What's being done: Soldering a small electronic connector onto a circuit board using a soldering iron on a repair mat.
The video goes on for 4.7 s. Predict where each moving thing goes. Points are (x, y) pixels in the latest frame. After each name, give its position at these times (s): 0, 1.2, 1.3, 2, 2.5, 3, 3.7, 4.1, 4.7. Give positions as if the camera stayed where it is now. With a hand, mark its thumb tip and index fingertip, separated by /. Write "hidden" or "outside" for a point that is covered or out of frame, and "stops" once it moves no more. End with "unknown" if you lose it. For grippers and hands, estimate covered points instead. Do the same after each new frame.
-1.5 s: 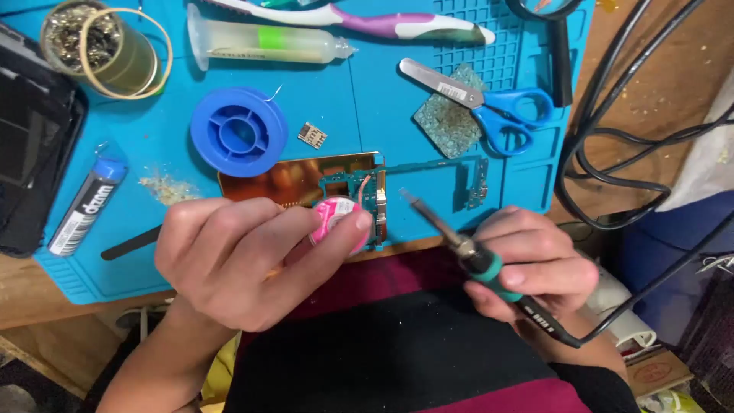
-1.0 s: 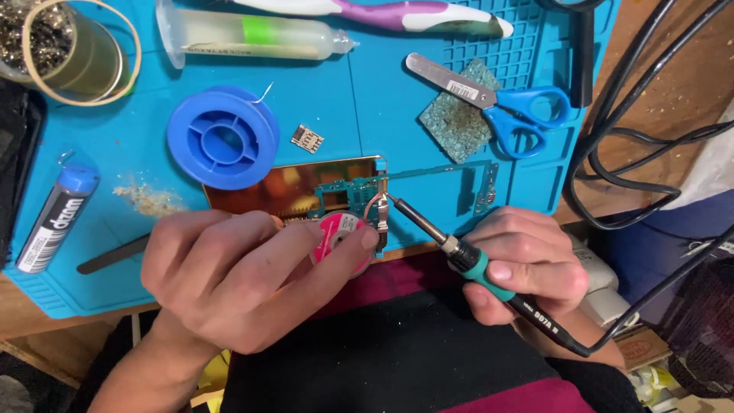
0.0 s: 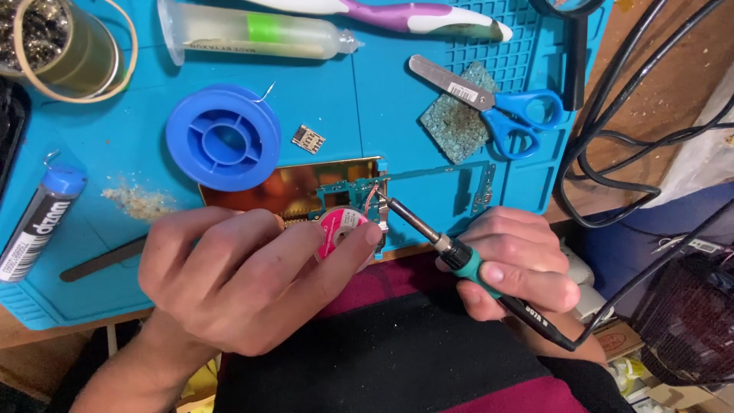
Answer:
right hand: (464, 283)/(492, 273) (462, 284)/(491, 276) (460, 281)/(489, 274) (455, 280)/(488, 276) (454, 281)/(489, 277) (454, 281)/(489, 277) (455, 281)/(489, 278) (451, 279)/(488, 278) (446, 281)/(484, 280)

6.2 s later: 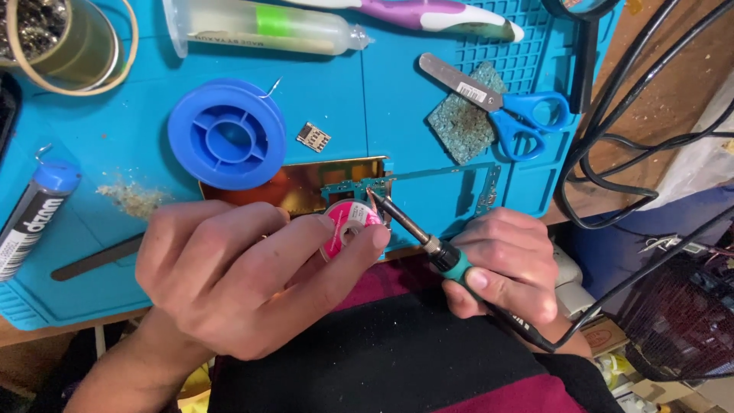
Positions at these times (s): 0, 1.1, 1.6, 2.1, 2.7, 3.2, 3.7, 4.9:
soldering iron with green grip: (452, 263) (501, 268) (476, 272) (470, 268) (469, 268) (468, 267) stops
pink desoldering wick spool: (351, 229) (361, 253) (366, 243) stops
left hand: (382, 222)/(347, 224) (378, 262)/(389, 258) (388, 245)/(393, 244) (381, 244)/(392, 243) (382, 251)/(390, 242) (385, 255)/(391, 241) (384, 254)/(390, 243) (382, 253)/(388, 246)
right hand: (449, 280)/(485, 280) (517, 302)/(538, 283) (493, 293)/(509, 278) (486, 292)/(503, 277) (484, 289)/(502, 280) (485, 289)/(502, 282) (482, 290)/(498, 283) (478, 289)/(499, 287)

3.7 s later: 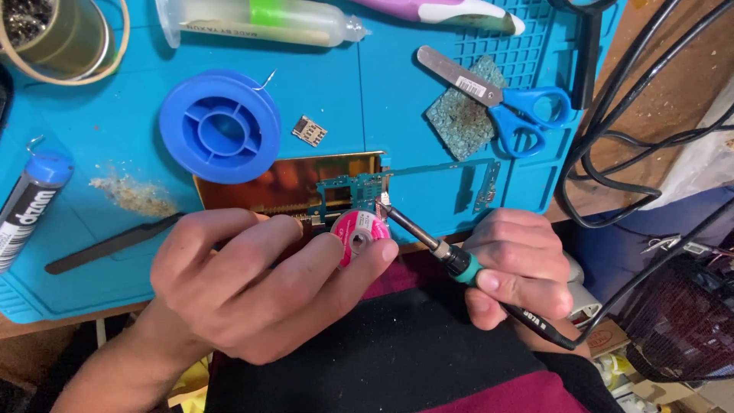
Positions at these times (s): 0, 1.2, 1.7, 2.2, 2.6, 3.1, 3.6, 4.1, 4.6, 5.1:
left hand: (379, 251)/(386, 239) (377, 249)/(382, 242) (378, 251)/(382, 241) (380, 249)/(382, 242) (380, 247)/(381, 242) (378, 239)/(372, 243) (373, 227)/(365, 236) (371, 225)/(367, 237) (368, 229)/(369, 240) (370, 231)/(366, 242)

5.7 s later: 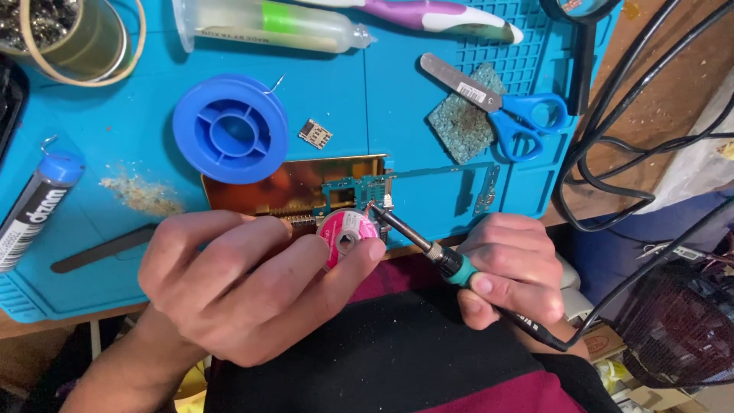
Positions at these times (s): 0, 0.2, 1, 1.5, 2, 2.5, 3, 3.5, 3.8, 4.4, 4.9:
soldering iron with green grip: (455, 267) (454, 267) (448, 266) (480, 272) (557, 269) (562, 291) (584, 294) (566, 249) (515, 223) (521, 215) (533, 212)
pink desoldering wick spool: (347, 237) (346, 237) (344, 238) (339, 245) (163, 278) (122, 251) hidden hidden hidden (133, 239) (133, 239)
blue solder wire spool: (231, 130) (231, 130) (231, 130) (231, 130) (231, 130) (231, 130) (231, 130) (158, 125) (99, 117) (95, 125) (95, 125)
gold tin of metal wool: (71, 34) (71, 34) (71, 34) (71, 34) (71, 34) (71, 34) (71, 34) (29, 8) outside stops
left hand: (379, 235)/(361, 245) (377, 240)/(365, 244) (368, 228)/(364, 245) (370, 242)/(362, 251) (171, 265)/(200, 262) (130, 219)/(140, 245) (351, 275)/(329, 233) (314, 283)/(278, 187) (290, 289)/(192, 198) (241, 378)/(157, 280) (325, 294)/(334, 220)
right hand: (470, 293)/(494, 286) (471, 299)/(493, 285) (466, 294)/(485, 284) (496, 298)/(517, 281) (555, 318)/(594, 284) (561, 325)/(601, 301) (603, 352)/(608, 305) (509, 281)/(523, 273) (457, 236)/(488, 260) (452, 238)/(488, 245) (463, 240)/(497, 241)

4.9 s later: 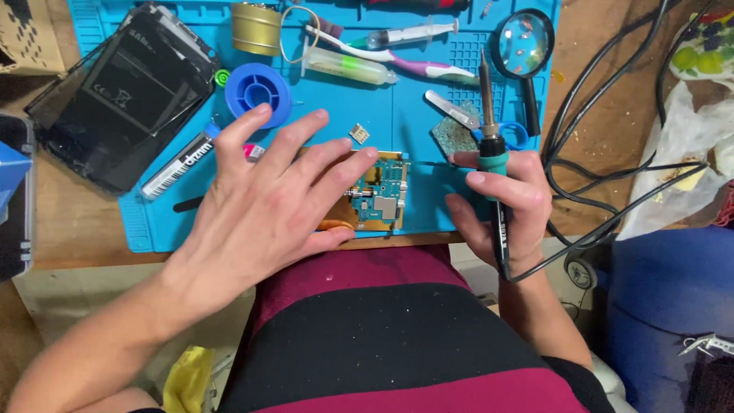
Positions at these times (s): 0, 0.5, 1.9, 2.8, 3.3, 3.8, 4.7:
soldering iron with green grip: (493, 163) (566, 198) (564, 190) (571, 180) (492, 198) (472, 190) (470, 195)
small metal SIM connector: (359, 133) (359, 133) (359, 133) (366, 145) (396, 243) (396, 246) (403, 254)
left hand: (354, 235)/(369, 148) (323, 220)/(371, 141) (336, 91)/(322, 121) (361, 97)/(341, 130) (362, 279)/(357, 220) (379, 317)/(341, 235) (354, 253)/(388, 265)
right hand: (453, 195)/(471, 179) (545, 216)/(544, 220) (561, 216)/(593, 201) (548, 223)/(558, 199) (416, 248)/(483, 245) (405, 244)/(471, 234) (406, 249)/(486, 237)

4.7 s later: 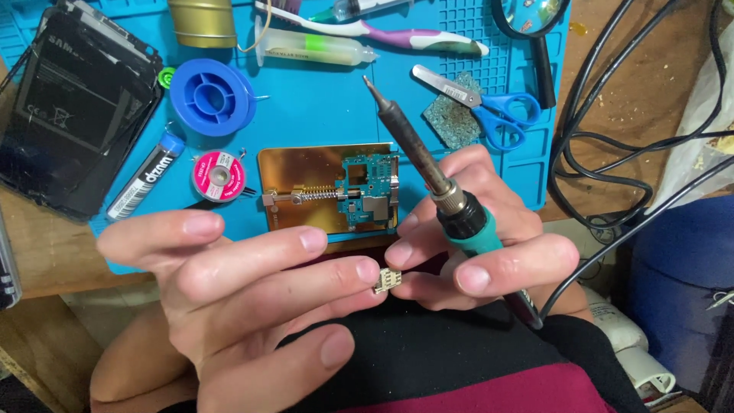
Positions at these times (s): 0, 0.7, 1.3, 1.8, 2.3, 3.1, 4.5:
soldering iron with green grip: (461, 213) (573, 136) (595, 147) (590, 137) (580, 137) (493, 193) (468, 182)
small metal SIM connector: (388, 279) (361, 200) (338, 199) (350, 200) (370, 206) (408, 227) (396, 238)
left hand: (307, 318)/(347, 337) (352, 207)/(283, 207) (339, 209)/(290, 195) (347, 206)/(306, 187) (365, 214)/(335, 190) (404, 228)/(369, 243) (397, 245)/(356, 240)
right hand: (388, 276)/(478, 279) (539, 235)/(570, 193) (528, 198)/(572, 189) (507, 182)/(566, 178) (492, 181)/(554, 177) (420, 229)/(478, 233) (408, 233)/(466, 233)

